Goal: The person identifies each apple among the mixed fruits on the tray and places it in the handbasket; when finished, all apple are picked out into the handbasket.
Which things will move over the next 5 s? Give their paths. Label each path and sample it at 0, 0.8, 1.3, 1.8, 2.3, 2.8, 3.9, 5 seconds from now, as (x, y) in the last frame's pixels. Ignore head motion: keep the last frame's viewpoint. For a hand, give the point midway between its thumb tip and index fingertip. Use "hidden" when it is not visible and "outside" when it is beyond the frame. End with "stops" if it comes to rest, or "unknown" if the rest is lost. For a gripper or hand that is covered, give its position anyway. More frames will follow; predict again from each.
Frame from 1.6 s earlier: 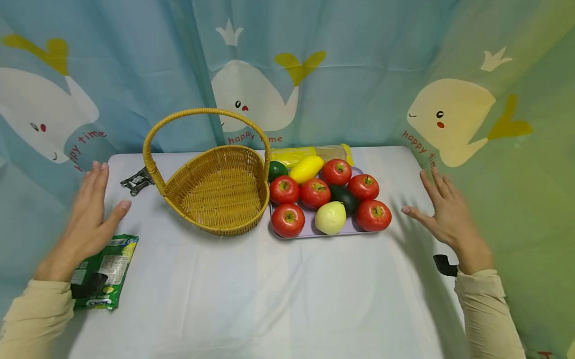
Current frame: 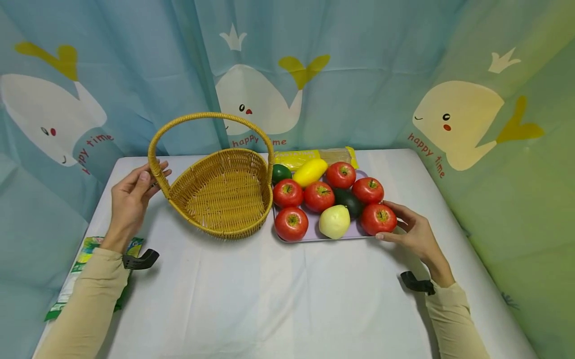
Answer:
red apple: (379, 219) (379, 220) (385, 221) (392, 220) (389, 214) (378, 202) (332, 192) (284, 192)
right hand: (392, 218) (393, 218) (397, 218) (402, 218) (398, 211) (390, 198) (342, 188) (292, 188)

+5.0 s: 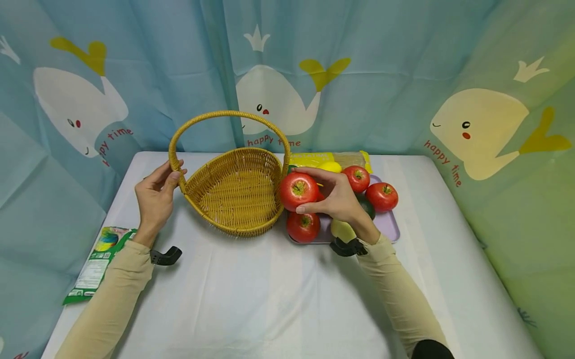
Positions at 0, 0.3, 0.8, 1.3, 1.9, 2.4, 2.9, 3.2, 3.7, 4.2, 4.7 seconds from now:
red apple: (298, 192) (283, 191) (264, 188) (246, 182) (230, 170) (226, 168) (225, 168) (225, 169) (225, 173) (226, 177) (226, 178)
right hand: (307, 189) (291, 188) (270, 184) (252, 175) (237, 166) (233, 162) (233, 162) (233, 163) (234, 169) (234, 174) (234, 175)

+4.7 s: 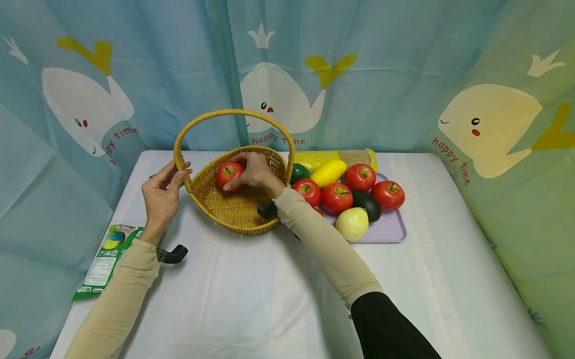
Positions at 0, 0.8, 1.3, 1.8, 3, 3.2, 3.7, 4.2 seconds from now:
right hand: (239, 174) (243, 169) (256, 170) (291, 188) (388, 178) (394, 181) (401, 188) (400, 190)

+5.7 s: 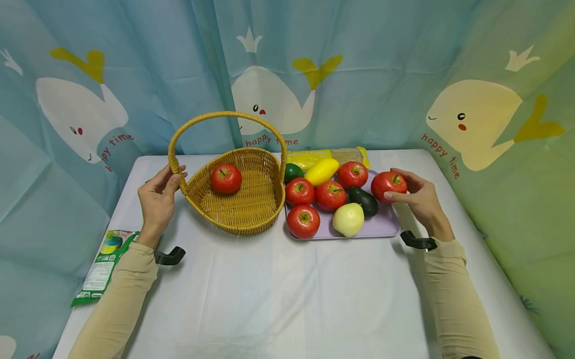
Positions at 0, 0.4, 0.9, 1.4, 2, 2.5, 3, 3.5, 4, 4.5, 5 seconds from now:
red apple: (388, 186) (390, 182) (378, 180) (359, 176) (339, 175) (324, 175) (310, 178) (291, 180) (270, 184) (258, 178) (250, 170)
right hand: (399, 182) (399, 178) (388, 176) (371, 172) (349, 171) (334, 172) (319, 175) (300, 178) (278, 182) (264, 175) (255, 168)

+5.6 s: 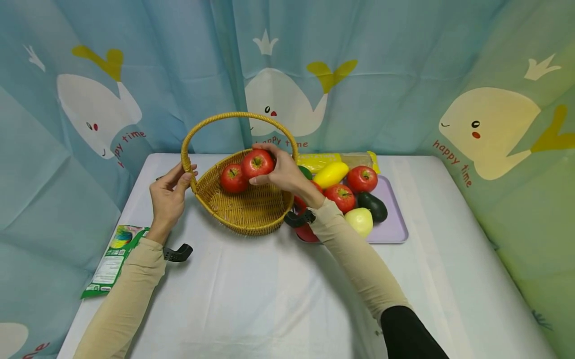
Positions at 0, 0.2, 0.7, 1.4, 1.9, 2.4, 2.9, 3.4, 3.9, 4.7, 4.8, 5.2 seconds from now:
red apple: (258, 165) (256, 165) (256, 164) (258, 168) (259, 172) (259, 174) (260, 174) (259, 175) (266, 177) stops
right hand: (261, 163) (261, 163) (262, 163) (266, 168) (268, 170) (267, 172) (269, 170) (270, 170) (265, 170) (328, 178) (340, 176) (373, 169)

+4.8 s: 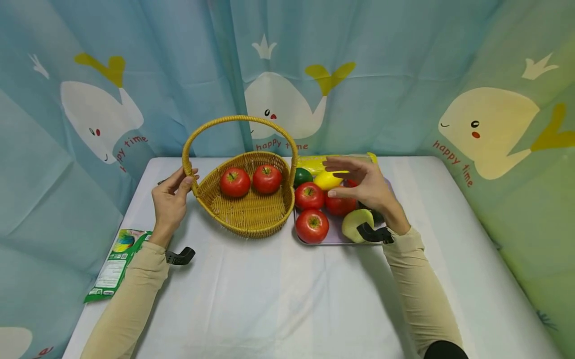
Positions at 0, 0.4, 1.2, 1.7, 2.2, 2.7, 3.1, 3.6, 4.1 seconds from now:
red apple: (362, 180) (362, 180) (362, 180) (362, 180) (362, 181) (363, 181) (367, 179) (375, 175) (378, 169)
right hand: (340, 177) (373, 170) (378, 175) (375, 176) (374, 177) (375, 177) (379, 175) (386, 171) (386, 165)

